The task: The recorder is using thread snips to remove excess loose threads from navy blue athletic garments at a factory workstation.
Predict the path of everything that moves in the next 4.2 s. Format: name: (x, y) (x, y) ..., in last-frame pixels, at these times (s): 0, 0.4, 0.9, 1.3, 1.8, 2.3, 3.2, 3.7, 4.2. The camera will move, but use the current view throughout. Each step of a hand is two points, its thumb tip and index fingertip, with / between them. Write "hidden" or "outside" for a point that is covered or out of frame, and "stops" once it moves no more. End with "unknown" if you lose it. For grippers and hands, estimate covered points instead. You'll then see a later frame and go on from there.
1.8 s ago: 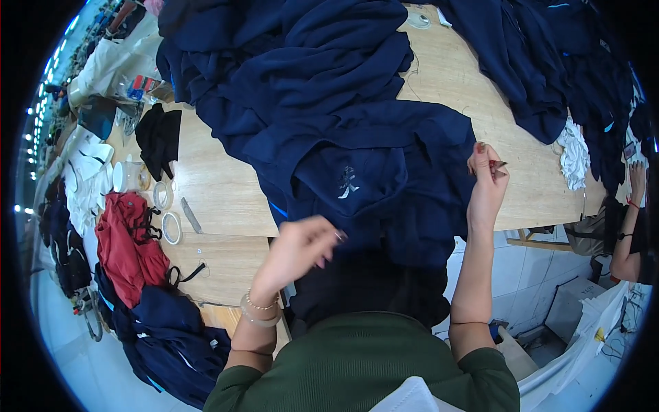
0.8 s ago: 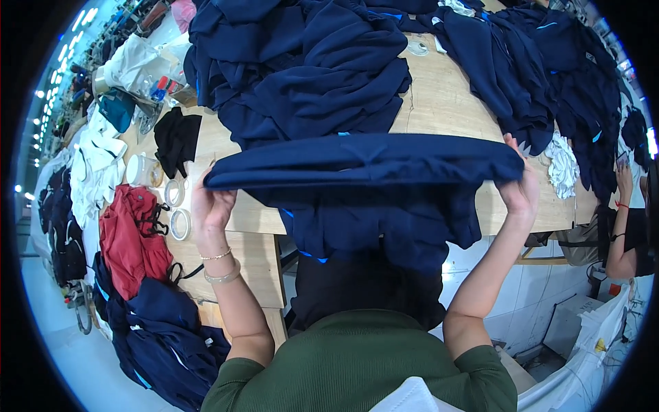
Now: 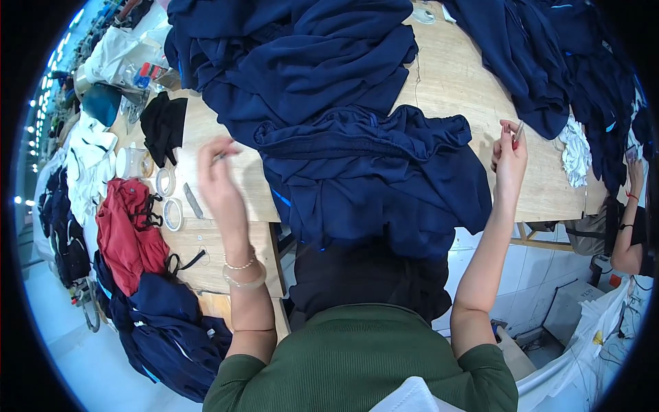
red and silver thread snips: (516, 137) (471, 160) (411, 166) (401, 161) (424, 166) (412, 173) (412, 183) (413, 182) (516, 148)
left hand: (223, 157)/(233, 154) (381, 134)/(382, 125) (375, 126)/(374, 123) (377, 132)/(376, 130) (370, 138)/(370, 136) (380, 150)/(378, 149) (381, 162)/(380, 160) (385, 161)/(385, 159) (402, 245)/(411, 239)
right hand: (504, 127)/(499, 125) (463, 162)/(459, 149) (406, 166)/(415, 168) (396, 162)/(408, 164) (420, 170)/(429, 167) (409, 176)/(423, 177) (409, 186)/(425, 185) (412, 185)/(426, 185) (516, 157)/(514, 143)

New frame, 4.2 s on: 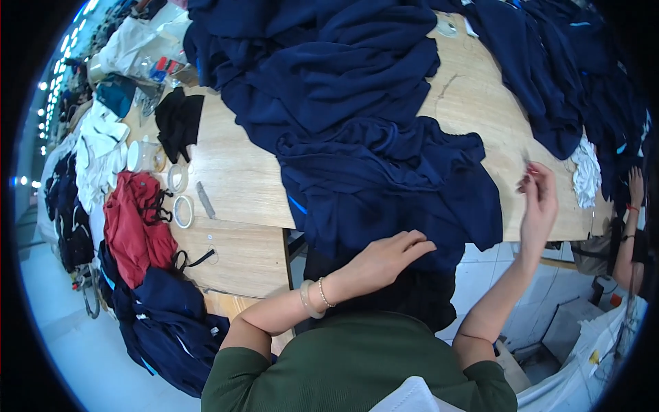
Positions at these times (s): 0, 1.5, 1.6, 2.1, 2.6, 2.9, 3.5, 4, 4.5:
red and silver thread snips: (529, 169) (364, 224) (360, 210) (346, 153) (318, 158) (331, 163) (340, 172) (322, 175) (314, 171)
navy athletic pants with drawstring: (389, 190) (380, 188) (374, 186) (371, 194) stops
left hand: (413, 258)/(423, 253) (261, 139)/(262, 139) (258, 144)/(263, 144) (331, 200)/(325, 191) (333, 203)/(333, 191) (303, 195)/(310, 183) (308, 185)/(313, 185) (313, 185)/(317, 186) (314, 185)/(315, 186)
right hand: (528, 177)/(528, 164) (365, 224)/(359, 216) (354, 219)/(356, 209) (324, 167)/(330, 169) (310, 176)/(314, 178) (315, 183)/(315, 183) (339, 171)/(352, 175) (323, 173)/(338, 171) (318, 169)/(332, 168)

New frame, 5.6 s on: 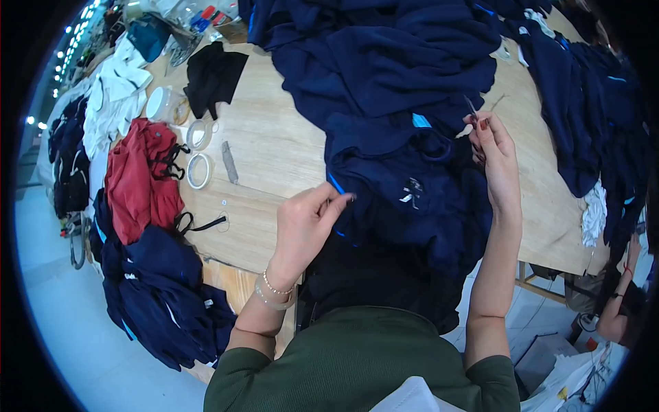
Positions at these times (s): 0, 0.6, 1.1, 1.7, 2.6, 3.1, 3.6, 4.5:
red and silver thread snips: (477, 117) (394, 155) (369, 129) (397, 125) (369, 132) (384, 125) (388, 121) (384, 142)
left hand: (343, 208)/(336, 208) (343, 149)/(345, 133) (353, 148)/(347, 142) (354, 148)/(350, 144) (352, 152)/(349, 145) (354, 150)/(352, 139) (337, 145)/(333, 140) (329, 144)/(328, 138)
right hand: (473, 122)/(466, 122) (379, 154)/(375, 142) (364, 129)/(361, 119) (386, 135)/(400, 122) (367, 140)/(380, 130) (372, 135)/(381, 127) (385, 130)/(387, 121) (380, 147)/(385, 144)

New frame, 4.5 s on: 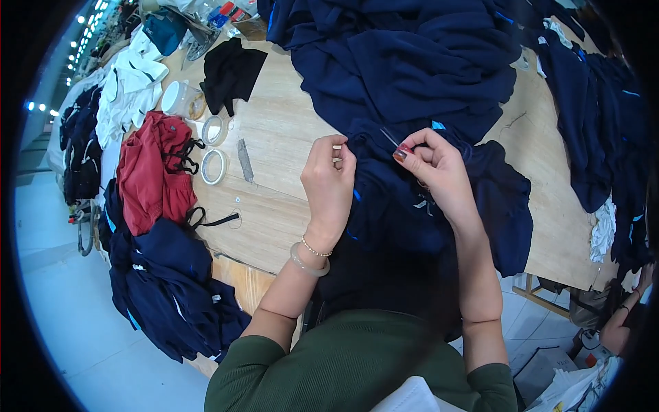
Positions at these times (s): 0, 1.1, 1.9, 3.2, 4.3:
red and silver thread snips: (402, 148) (364, 155) (441, 126) (492, 156) (464, 161)
left hand: (346, 147)/(346, 141) (350, 155)/(345, 149) (344, 143)/(338, 141) (433, 189)/(440, 184) (437, 177)/(441, 169)
right hand: (398, 154)/(403, 151) (364, 156)/(368, 166) (445, 131)/(432, 136) (487, 164)/(488, 154) (452, 164)/(453, 163)

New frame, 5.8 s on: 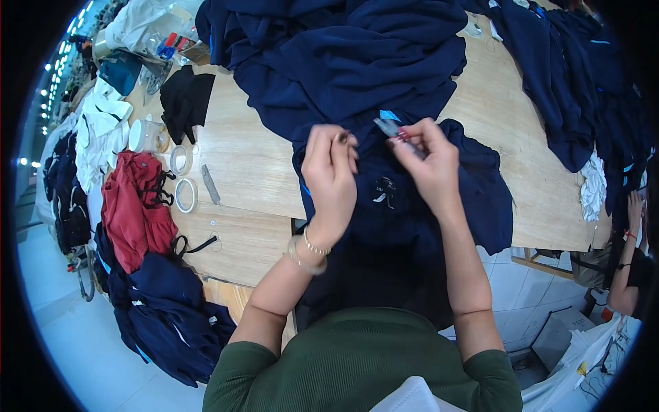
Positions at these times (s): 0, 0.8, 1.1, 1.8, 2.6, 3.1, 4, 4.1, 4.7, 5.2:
red and silver thread snips: (401, 137) (397, 133) (419, 142) (421, 145) (385, 157) (383, 156) (509, 169) (505, 173) (420, 161) (444, 165)
left hand: (348, 136)/(350, 142) (361, 166)/(364, 154) (370, 155)/(361, 153) (364, 184)/(368, 185) (379, 202)/(380, 198) (379, 203)/(380, 199) (394, 150)/(408, 131) (406, 146)/(420, 130) (394, 198)/(405, 193) (405, 155)/(401, 148)
right hand: (396, 141)/(403, 136) (388, 142)/(385, 134) (404, 147)/(403, 146) (419, 145)/(410, 151) (386, 158)/(402, 166) (382, 155)/(398, 161) (494, 161)/(496, 156) (490, 162)/(499, 154) (409, 162)/(412, 173) (427, 165)/(424, 173)

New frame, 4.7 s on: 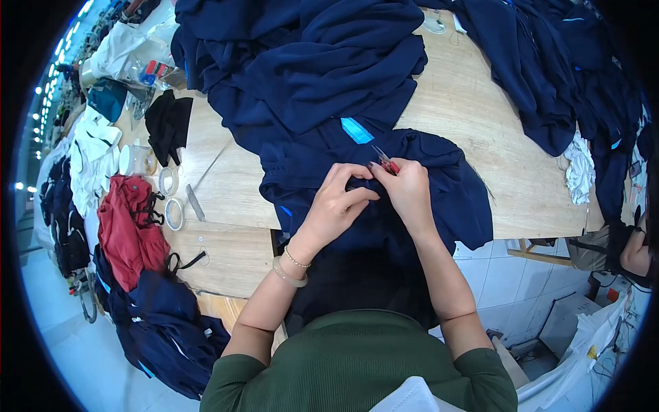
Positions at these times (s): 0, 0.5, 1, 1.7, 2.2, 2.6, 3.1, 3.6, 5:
red and silver thread snips: (388, 163) (414, 164) (410, 160) (395, 175) (395, 169) (401, 168) (408, 167) (396, 171) (503, 158)
left hand: (364, 202)/(373, 195) (372, 158)/(367, 152) (374, 171)/(374, 137) (371, 169)/(373, 140) (374, 171)/(376, 143) (377, 166)/(379, 153) (371, 145)/(369, 145) (372, 145)/(369, 146) (356, 129)/(353, 138)
right hand: (376, 165)/(382, 175) (396, 166)/(395, 174) (398, 163)/(399, 169) (388, 178)/(388, 185) (388, 172)/(389, 179) (392, 171)/(393, 177) (406, 169)/(416, 168) (394, 174)/(409, 176) (500, 154)/(502, 148)

